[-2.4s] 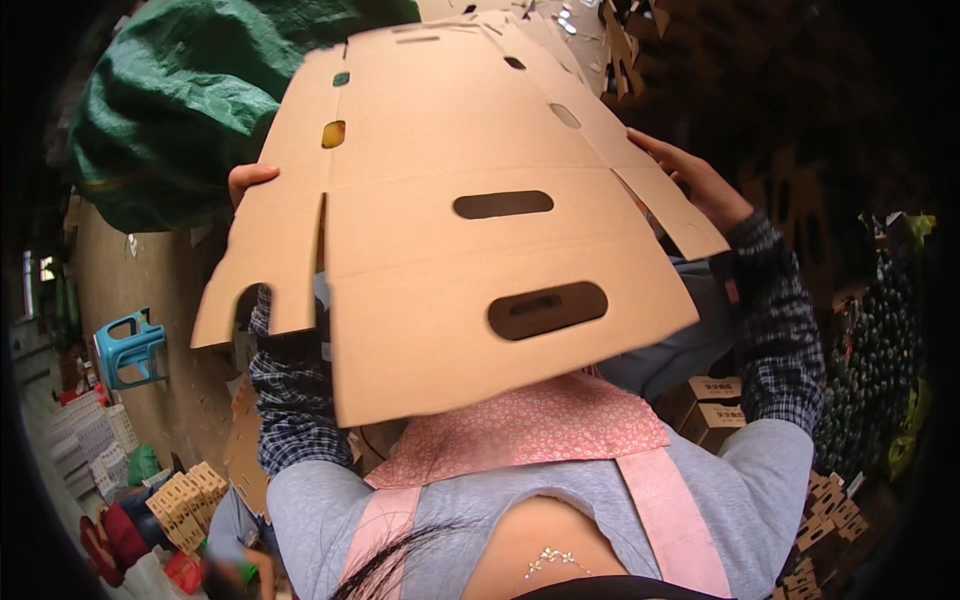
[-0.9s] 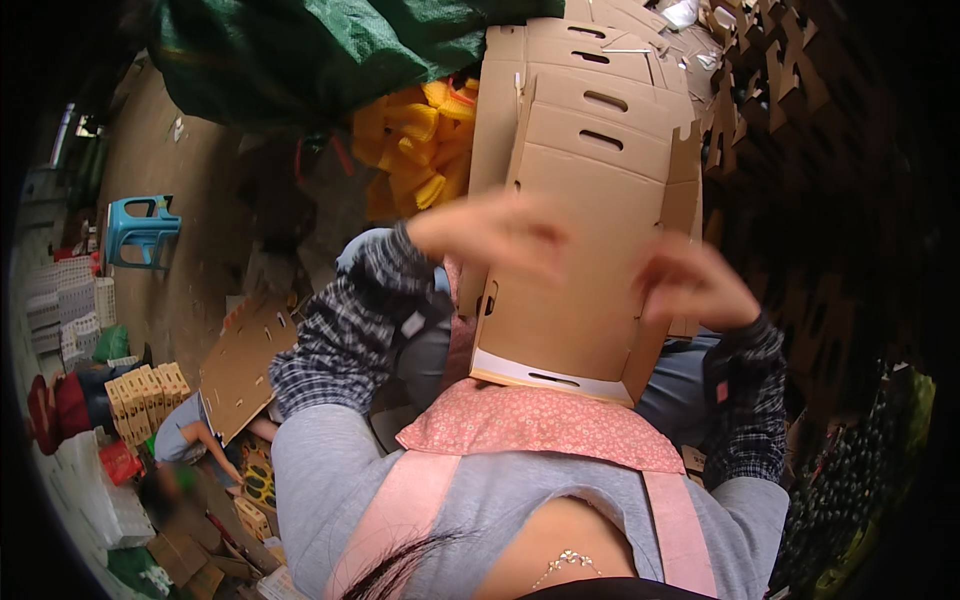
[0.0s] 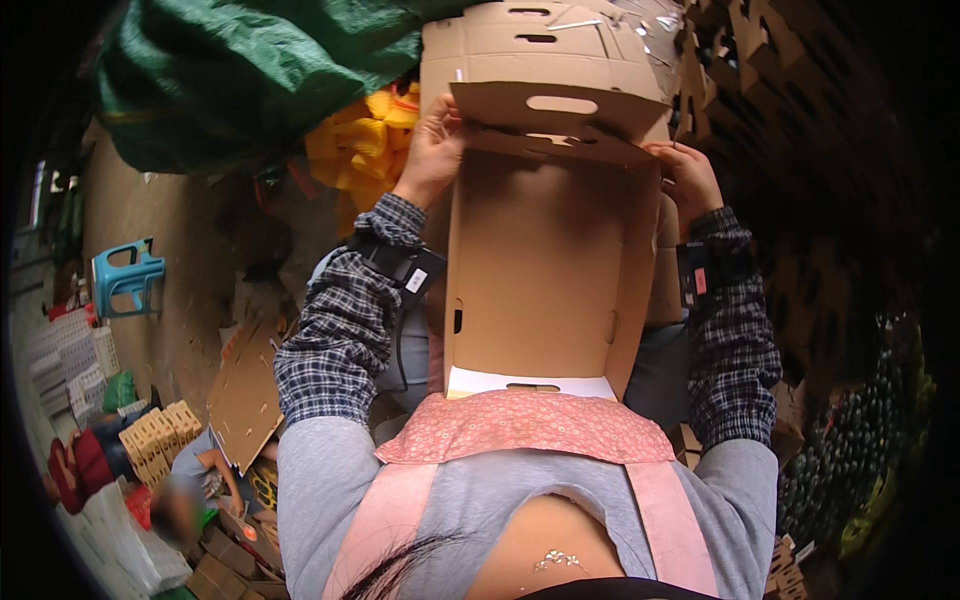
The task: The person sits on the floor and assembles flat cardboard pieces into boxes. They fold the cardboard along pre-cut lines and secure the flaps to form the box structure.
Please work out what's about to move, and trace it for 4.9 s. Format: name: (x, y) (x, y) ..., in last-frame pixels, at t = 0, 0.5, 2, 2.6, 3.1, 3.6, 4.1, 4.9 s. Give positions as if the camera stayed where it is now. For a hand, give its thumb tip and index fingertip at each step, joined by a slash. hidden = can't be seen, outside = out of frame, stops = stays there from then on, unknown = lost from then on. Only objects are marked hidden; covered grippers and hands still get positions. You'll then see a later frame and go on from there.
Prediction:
brown cardboard tray box: (547, 255) (552, 265) (528, 268) (889, 317) (870, 308) stops
brown cardboard tray box: (533, 57) (533, 57) (533, 57) (567, 187) (535, 188) (544, 218) (554, 246) (560, 193)
left hand: (479, 123)/(473, 110) (459, 116)/(486, 105) (466, 111)/(464, 105) (452, 200)/(428, 161) (464, 193)/(420, 135) (430, 275)/(450, 230) (451, 359)/(472, 344) (495, 284)/(507, 256)
right hand: (659, 148)/(647, 148) (691, 132)/(640, 114) (621, 176)/(633, 161) (858, 394)/(847, 393) (624, 196)/(659, 175) (661, 249)/(661, 220) (651, 365)/(653, 350) (594, 307)/(591, 281)

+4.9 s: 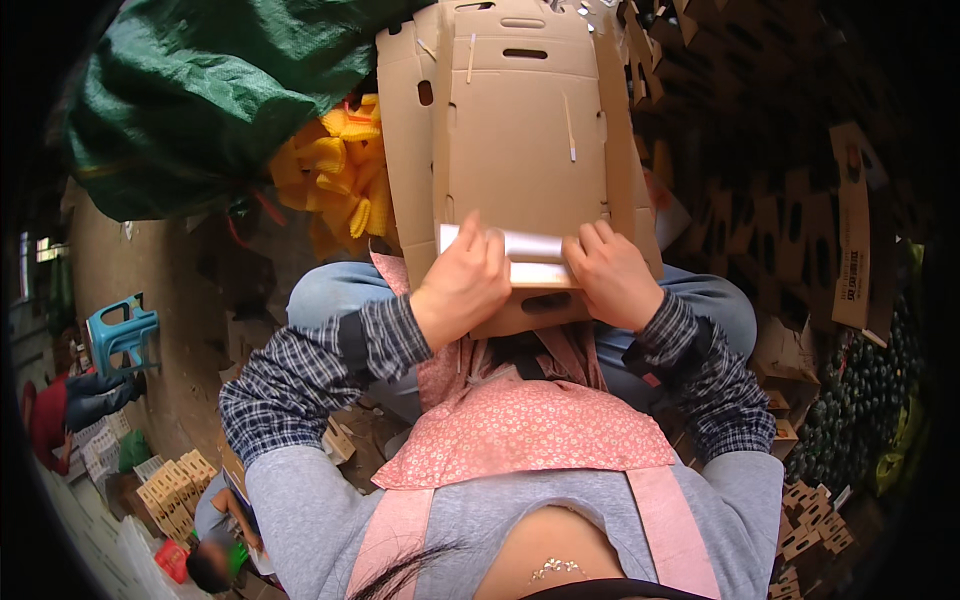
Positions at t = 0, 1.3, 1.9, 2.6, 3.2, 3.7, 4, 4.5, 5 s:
brown cardboard tray box: (525, 165) (539, 212) (537, 210) (540, 211) (544, 229) (539, 256) (539, 247) (508, 26) outside
brown cardboard tray box: (408, 150) (408, 150) (408, 150) (408, 150) (408, 150) (408, 150) (408, 150) (523, 176) (509, 152)
left hand: (481, 276)/(488, 245) (459, 118)/(446, 101) (470, 105)/(416, 79) (434, 102)/(423, 100) (397, 85)/(439, 82) (469, 184)/(476, 133) (473, 150)/(481, 125) (439, 211)/(379, 183) (456, 232)/(396, 193)
right hand: (584, 282)/(577, 257) (629, 84)/(582, 76) (628, 82)/(590, 74) (632, 81)/(590, 77) (644, 94)/(588, 89) (578, 177)/(579, 127) (578, 139)/(575, 127) (632, 44)/(633, 8) (604, 156)/(647, 128)

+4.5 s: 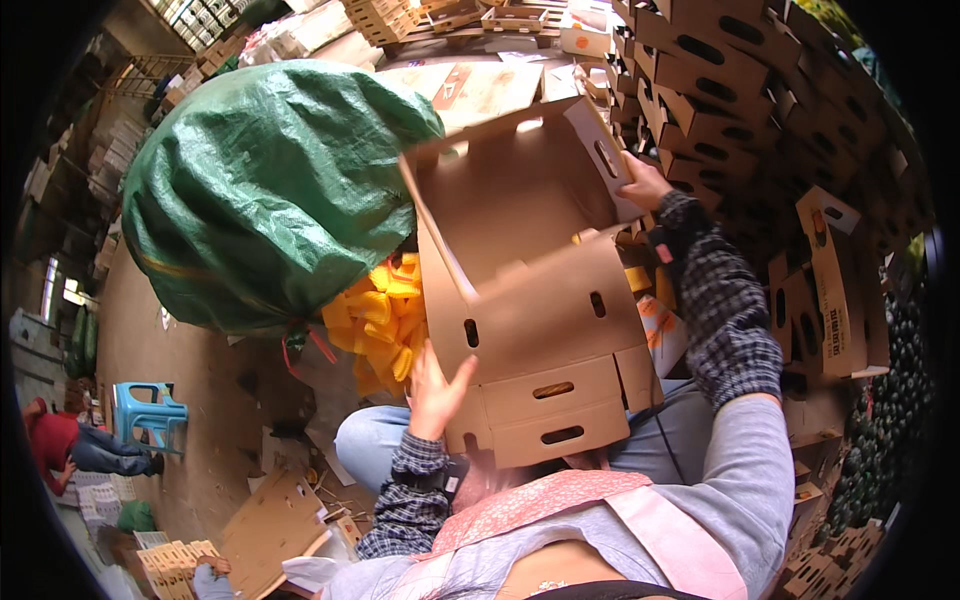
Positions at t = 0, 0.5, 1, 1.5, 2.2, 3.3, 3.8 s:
brown cardboard tray box: (518, 195) (516, 164) stops
brown cardboard tray box: (537, 330) (521, 308) (531, 403) (540, 467) (535, 439) (527, 456) (532, 448)
left hand: (469, 362)/(419, 337) (484, 379)/(432, 345) (462, 413)/(445, 381) (488, 474)/(485, 448) (491, 470)/(476, 450) (343, 408)/(402, 350) (433, 331)/(444, 310)
right hand: (619, 190)/(616, 153) (604, 299)/(640, 264) (637, 394)/(652, 357) (632, 442)/(636, 424) (610, 459)/(633, 437) (643, 368)/(630, 290) (633, 283)/(607, 275)

